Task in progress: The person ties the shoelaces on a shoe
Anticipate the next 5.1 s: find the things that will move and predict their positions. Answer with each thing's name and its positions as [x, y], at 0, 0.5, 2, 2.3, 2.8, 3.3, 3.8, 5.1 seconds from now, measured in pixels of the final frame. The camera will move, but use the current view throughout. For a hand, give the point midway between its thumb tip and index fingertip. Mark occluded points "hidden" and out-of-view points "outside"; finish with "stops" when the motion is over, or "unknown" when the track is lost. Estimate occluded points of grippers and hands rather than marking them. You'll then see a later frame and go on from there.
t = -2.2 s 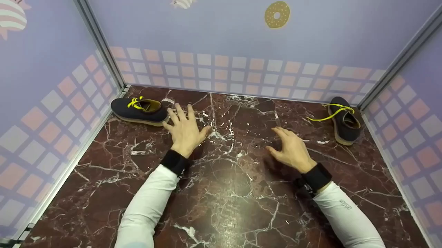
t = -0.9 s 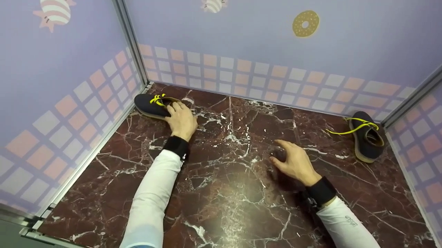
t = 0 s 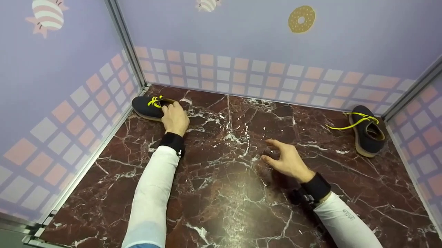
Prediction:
dark shoe with yellow laces: [156, 109] [156, 109] [166, 112] [171, 113] [179, 116] [189, 118] [199, 121] [225, 130]
left hand: [179, 106] [178, 107] [187, 114] [193, 115] [200, 121] [208, 125] [220, 130] [240, 144]
right hand: [261, 146] [257, 150] [249, 150] [249, 149] [249, 147] [248, 145] [249, 143] [247, 140]

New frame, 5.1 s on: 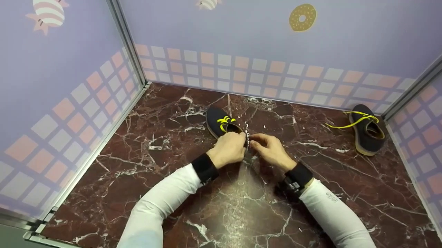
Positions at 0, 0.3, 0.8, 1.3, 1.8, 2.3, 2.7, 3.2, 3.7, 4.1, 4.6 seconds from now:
dark shoe with yellow laces: [225, 127] [230, 130] [236, 131] [239, 133] [245, 136] [252, 141] [255, 144] [255, 149] stops
left hand: [240, 142] [244, 145] [248, 149] [250, 153] [252, 159] [255, 165] [258, 168] [243, 134] [248, 138] [254, 139] [253, 132]
right hand: [248, 138] [248, 135] [250, 135] [251, 138] [256, 143] [261, 144] [265, 143] [266, 142] [264, 141] [264, 140] [265, 131]

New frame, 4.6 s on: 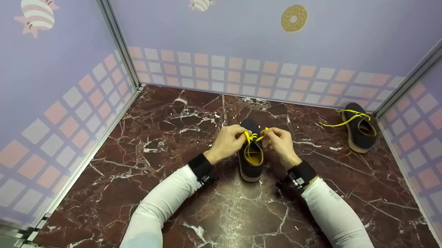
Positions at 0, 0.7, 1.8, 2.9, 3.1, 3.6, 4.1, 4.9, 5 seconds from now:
left hand: [247, 132] [242, 120] [252, 122] [257, 128] [253, 127] [253, 121] [253, 119] [251, 115] [251, 115]
right hand: [260, 131] [265, 121] [255, 120] [251, 113] [251, 113] [255, 119] [254, 126] [252, 132] [251, 132]

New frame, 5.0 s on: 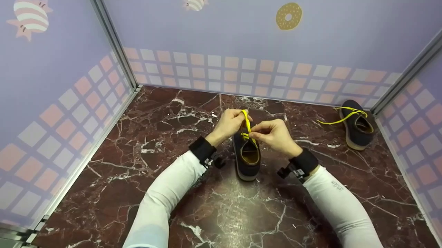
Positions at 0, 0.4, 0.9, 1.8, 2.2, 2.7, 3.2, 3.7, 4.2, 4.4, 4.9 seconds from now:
left hand: [247, 114] [246, 115] [247, 115] [248, 115] [247, 115] [243, 115] [239, 119] [238, 121] [236, 125] [234, 127] [225, 131]
right hand: [247, 131] [246, 128] [245, 126] [246, 124] [251, 116] [256, 114] [262, 113] [267, 115] [271, 116] [273, 117] [278, 124]

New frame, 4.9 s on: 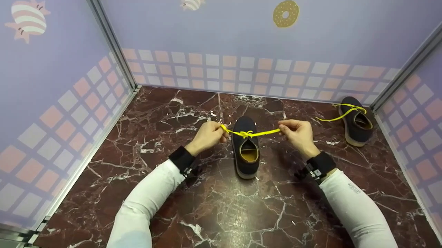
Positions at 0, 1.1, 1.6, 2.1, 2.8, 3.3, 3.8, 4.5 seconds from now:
left hand: [223, 130] [228, 126] [240, 137] [238, 139] [238, 138] [240, 137] [242, 137] [244, 133]
right hand: [277, 122] [265, 133] [256, 136] [255, 138] [256, 139] [257, 141] stops

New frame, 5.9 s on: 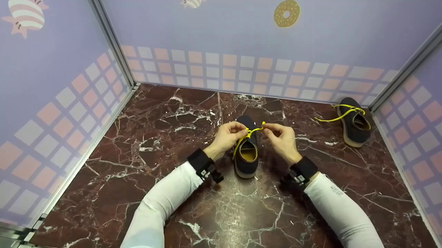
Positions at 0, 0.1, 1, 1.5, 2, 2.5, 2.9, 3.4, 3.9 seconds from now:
right hand: [261, 125] [262, 123] [253, 117] [243, 112] [234, 115] [235, 115] [244, 114] [244, 125] [247, 127]

